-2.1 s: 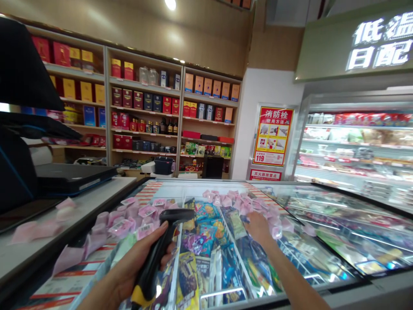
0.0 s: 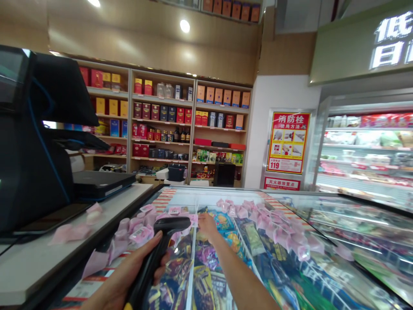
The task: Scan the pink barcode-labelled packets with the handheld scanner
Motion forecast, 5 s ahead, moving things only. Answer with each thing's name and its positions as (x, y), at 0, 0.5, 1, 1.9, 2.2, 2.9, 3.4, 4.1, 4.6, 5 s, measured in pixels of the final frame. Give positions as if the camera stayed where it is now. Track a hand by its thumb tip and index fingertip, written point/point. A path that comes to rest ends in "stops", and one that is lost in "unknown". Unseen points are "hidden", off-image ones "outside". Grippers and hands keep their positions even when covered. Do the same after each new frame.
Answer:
black and yellow barcode scanner: (154, 258) (169, 247) (175, 254) (160, 259) (158, 256) (173, 247) (182, 246) (179, 258) (172, 249) (172, 241)
pink barcode-labelled packet: (206, 221) (197, 218) hidden hidden hidden hidden hidden hidden hidden hidden
pink barcode-labelled packet: hidden (228, 208) (221, 212) (206, 223) (197, 221) hidden hidden hidden hidden hidden
pink barcode-labelled packet: hidden hidden hidden hidden hidden hidden (241, 211) (216, 220) (206, 218) (199, 216)
left hand: (166, 234)/(170, 247) (174, 228)/(181, 241) (182, 231)/(187, 248) (170, 232)/(178, 245) (168, 232)/(175, 243) (180, 227)/(186, 237) (189, 226)/(194, 241) (186, 232)/(195, 245) (183, 227)/(188, 238) (181, 223)/(185, 232)

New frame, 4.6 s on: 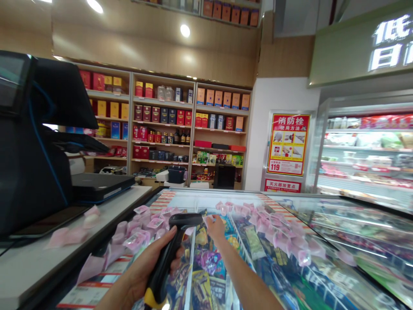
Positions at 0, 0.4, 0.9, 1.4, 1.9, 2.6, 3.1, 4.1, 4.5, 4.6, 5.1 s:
black and yellow barcode scanner: (168, 254) (169, 246) (166, 245) (170, 253) (159, 256) (157, 241) (165, 237) (142, 283) (133, 283) (136, 281) (153, 292)
pink barcode-labelled packet: hidden hidden (221, 206) (215, 216) (202, 221) (187, 208) (189, 210) hidden hidden hidden hidden
pink barcode-labelled packet: hidden hidden hidden hidden hidden hidden (220, 207) (201, 243) (197, 243) (195, 243) (208, 231)
left hand: (180, 231)/(185, 242) (178, 227)/(183, 237) (173, 230)/(172, 247) (179, 235)/(185, 245) (170, 232)/(176, 242) (164, 229)/(167, 239) (171, 228)/(174, 240) (157, 252)/(161, 264) (149, 250)/(159, 259) (152, 251)/(162, 258) (165, 261)/(172, 274)

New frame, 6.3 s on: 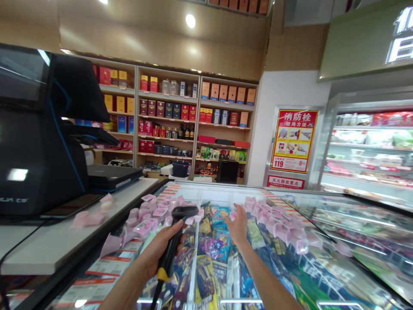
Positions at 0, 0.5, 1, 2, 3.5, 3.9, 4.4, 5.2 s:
black and yellow barcode scanner: (173, 243) (182, 245) (182, 249) (147, 237) (190, 241) (193, 244) (176, 237) (192, 242)
pink barcode-labelled packet: (233, 215) (226, 216) (217, 214) (188, 207) hidden hidden hidden hidden
pink barcode-labelled packet: hidden hidden hidden hidden (230, 213) (229, 212) (219, 212) hidden
left hand: (184, 222)/(185, 231) (194, 222)/(196, 233) (193, 226)/(198, 237) (158, 220)/(162, 226) (199, 225)/(204, 233) (202, 226)/(207, 236) (186, 219)/(188, 228) (202, 227)/(205, 233)
right hand: (228, 216)/(234, 205) (228, 221)/(230, 213) (216, 220)/(218, 212) (183, 209)/(192, 204) (234, 218)/(236, 205) (233, 218)/(235, 204) (221, 217)/(223, 205) (257, 220)/(255, 208)

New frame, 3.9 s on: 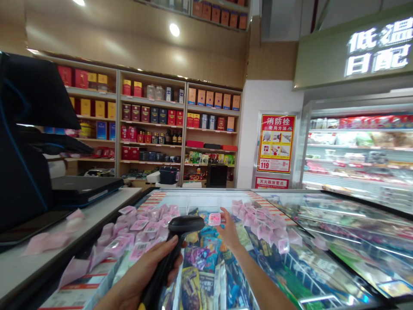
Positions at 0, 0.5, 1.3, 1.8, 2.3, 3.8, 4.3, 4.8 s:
black and yellow barcode scanner: (168, 259) (149, 254) (169, 257) (175, 264) (169, 262) (144, 264) (160, 268) (149, 264)
pink barcode-labelled packet: (214, 219) (205, 219) hidden hidden hidden hidden hidden hidden
pink barcode-labelled packet: hidden hidden hidden (255, 226) (235, 233) (208, 235) (214, 221) (210, 220)
left hand: (179, 238)/(185, 248) (161, 233)/(164, 242) (180, 239)/(184, 245) (187, 244)/(188, 253) (181, 241)/(187, 249) (157, 242)/(159, 254) (171, 249)/(172, 265) (165, 242)/(167, 253)
right hand: (218, 225)/(220, 209) (207, 225)/(209, 211) (242, 224)/(240, 212) (260, 235)/(253, 228) (237, 227)/(235, 226) (209, 248)/(210, 223) (221, 225)/(218, 217) (214, 226)/(215, 217)

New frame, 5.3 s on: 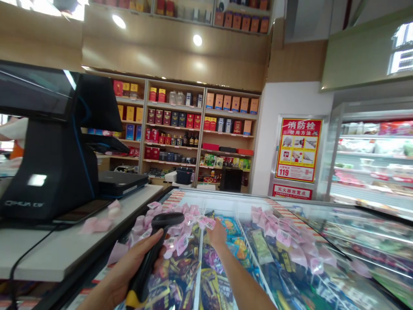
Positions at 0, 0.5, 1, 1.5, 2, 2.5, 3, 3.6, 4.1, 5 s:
black and yellow barcode scanner: (151, 254) (172, 255) (201, 257) (196, 257) (195, 263) (165, 259) (171, 261) (208, 261) (203, 261) (192, 260)
pink barcode-labelled packet: hidden hidden (267, 226) (259, 226) (234, 227) (218, 229) (211, 226) hidden hidden hidden
pink barcode-labelled packet: hidden hidden hidden hidden hidden hidden hidden hidden (258, 232) (248, 231)
left hand: (167, 232)/(168, 239) (185, 235)/(186, 246) (211, 237)/(214, 248) (206, 237)/(208, 250) (204, 242)/(209, 254) (177, 236)/(179, 248) (182, 240)/(184, 253) (219, 240)/(223, 248) (214, 240)/(219, 249) (202, 238)/(208, 249)
right hand: (210, 230)/(214, 221) (217, 234)/(224, 216) (271, 235)/(270, 222) (262, 234)/(260, 227) (236, 234)/(233, 224) (219, 235)/(220, 230) (216, 235)/(219, 224) (283, 235)/(282, 228) (265, 232)/(265, 236) (250, 237)/(247, 230)

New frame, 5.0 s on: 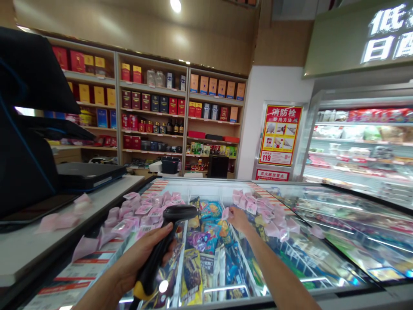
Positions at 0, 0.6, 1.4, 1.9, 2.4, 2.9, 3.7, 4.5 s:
black and yellow barcode scanner: (161, 247) (169, 256) (163, 253) (138, 247) (140, 251) (196, 243) (211, 224) (182, 235)
pink barcode-labelled packet: (226, 213) (222, 206) (221, 207) (194, 218) (185, 218) stops
left hand: (173, 225)/(180, 235) (180, 235)/(182, 248) (175, 230)/(179, 240) (152, 223)/(156, 234) (155, 226)/(161, 235) (205, 223)/(205, 235) (219, 211)/(221, 219) (193, 218)/(193, 229)
right hand: (229, 218)/(227, 212) (223, 212)/(223, 205) (221, 213)/(222, 205) (196, 225)/(199, 220) (194, 226)/(196, 217) (236, 217)/(236, 212) (256, 209)/(263, 204) (271, 219)/(275, 213)

